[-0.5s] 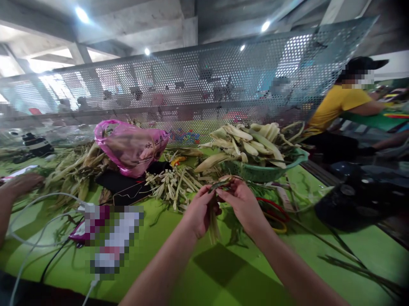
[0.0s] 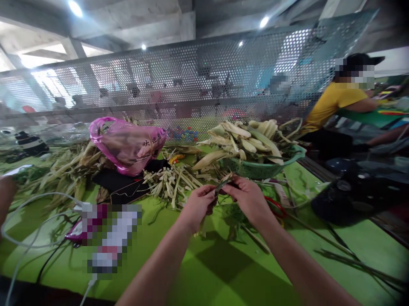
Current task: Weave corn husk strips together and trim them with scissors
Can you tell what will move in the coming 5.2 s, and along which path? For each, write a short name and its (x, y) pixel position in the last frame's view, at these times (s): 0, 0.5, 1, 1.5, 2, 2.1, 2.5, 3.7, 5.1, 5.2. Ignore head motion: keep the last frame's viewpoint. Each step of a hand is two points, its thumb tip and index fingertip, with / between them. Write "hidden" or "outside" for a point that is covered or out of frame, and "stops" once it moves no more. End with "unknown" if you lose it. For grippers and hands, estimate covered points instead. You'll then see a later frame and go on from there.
bundle of pale corn husk strips: (211, 202) (212, 211) (224, 218) (223, 222) (220, 222) (219, 220) (217, 222) (218, 221) (215, 218) (215, 218)
left hand: (222, 191)/(222, 194) (223, 191)/(224, 194) (220, 202)/(227, 198) (222, 197)/(222, 199) (215, 188)/(214, 191) (214, 189)/(212, 191) (210, 195)/(210, 197) (216, 192)/(213, 191) (208, 192)/(217, 191) (208, 192)/(217, 191)
right hand: (221, 185)/(220, 186) (221, 184)/(223, 187) (221, 185)/(226, 190) (217, 188)/(225, 194) (215, 191)/(219, 192) (215, 193)/(215, 189) (217, 190)/(217, 188) (221, 191)/(221, 194) (215, 190)/(212, 190) (215, 190)/(213, 190)

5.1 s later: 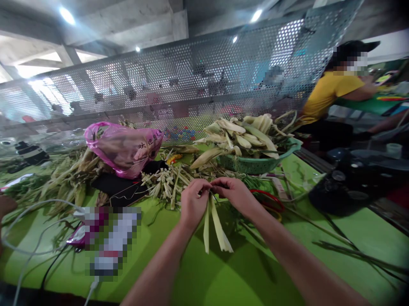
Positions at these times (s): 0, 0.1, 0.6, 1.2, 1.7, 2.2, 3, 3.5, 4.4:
bundle of pale corn husk strips: (212, 216) (212, 216) (207, 216) (206, 215) (205, 208) (205, 207) (198, 208) stops
left hand: (204, 190)/(213, 189) (205, 190)/(213, 189) (202, 190)/(210, 186) (203, 188)/(209, 185) (199, 185)/(201, 184) (202, 184)/(202, 184) (200, 186)/(201, 184) (206, 187)/(206, 186) (205, 185)/(204, 184)
right hand: (211, 188)/(208, 188) (211, 188)/(209, 188) (211, 187)/(211, 187) (212, 186)/(213, 187) (220, 185)/(220, 186) (212, 184)/(211, 180) (214, 187)/(214, 189) (211, 188)/(213, 190) (219, 178)/(219, 179)

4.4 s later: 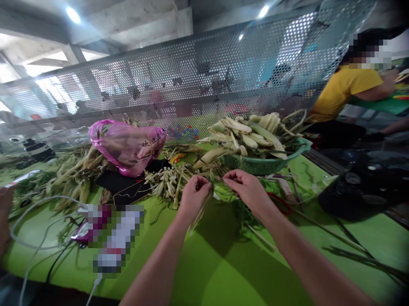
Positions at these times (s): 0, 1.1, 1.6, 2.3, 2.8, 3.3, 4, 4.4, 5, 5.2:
bundle of pale corn husk strips: (203, 207) (206, 209) (207, 210) (206, 209) (208, 210) (207, 208) (207, 206) (208, 203) (211, 201) (212, 199)
left hand: (209, 185)/(208, 184) (214, 190)/(209, 185) (209, 190)/(216, 184) (211, 188)/(213, 189) (214, 190)/(214, 186) (208, 182)/(207, 184) (206, 181)/(203, 183) (211, 182)/(209, 185) (219, 189)/(221, 189) (220, 189)/(222, 192)
right hand: (224, 179)/(224, 179) (219, 185)/(218, 188) (218, 186)/(219, 189) (219, 186)/(219, 188) (217, 186)/(218, 188) (220, 183)/(223, 187) (227, 184)/(233, 185) (215, 183)/(219, 182) (219, 180)/(217, 181) (222, 178)/(219, 180)

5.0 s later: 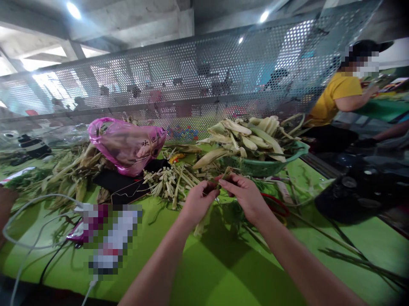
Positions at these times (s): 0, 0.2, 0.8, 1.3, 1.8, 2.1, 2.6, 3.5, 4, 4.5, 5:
bundle of pale corn husk strips: (210, 201) (212, 200) (212, 198) (216, 201) (207, 202) (208, 204) (207, 202) (199, 211) (196, 212) (195, 210) (193, 210)
scissors with red and yellow handles: (270, 206) (270, 206) (270, 206) (270, 206) (270, 206) (270, 206) (270, 206) (270, 206) (254, 208) (257, 217) (262, 232)
left hand: (219, 190)/(221, 190) (220, 190)/(221, 193) (218, 189)/(217, 188) (225, 194)/(223, 190) (212, 185)/(214, 183) (213, 189)/(213, 181) (214, 183)/(214, 184) (213, 183)/(210, 192) (207, 180)/(205, 188) (202, 179)/(202, 186) (200, 176)/(200, 183)
right hand: (219, 181)/(217, 182) (222, 179)/(219, 181) (223, 178)/(222, 178) (225, 180)/(229, 182) (217, 184)/(219, 182) (216, 184)/(217, 183) (221, 187)/(222, 187) (233, 187)/(230, 185) (274, 216)/(259, 197) unknown

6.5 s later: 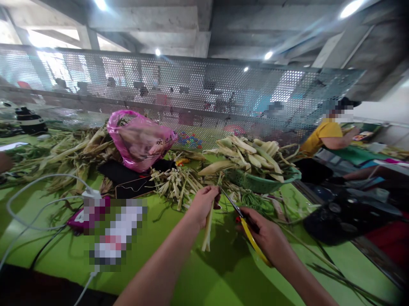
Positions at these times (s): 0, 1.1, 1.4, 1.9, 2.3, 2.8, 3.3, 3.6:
bundle of pale corn husk strips: (210, 216) (210, 213) (227, 207) (234, 212) (236, 221) (251, 213) (250, 202) (235, 189)
scissors with red and yellow handles: (245, 225) (286, 235) (284, 232) stops
left hand: (221, 189)/(220, 193) (215, 185)/(212, 185) (218, 185)/(215, 185) (196, 179)/(186, 170) (218, 219)/(222, 223) (246, 227)/(242, 235) (243, 213)/(242, 221) (233, 190)/(234, 204)
right hand: (238, 225)/(236, 213) (249, 219)/(245, 212) (239, 211)/(232, 201) (245, 215)/(240, 208) (249, 226)/(244, 217) (276, 216)/(266, 206) (266, 200)/(260, 199) (249, 182)/(248, 184)

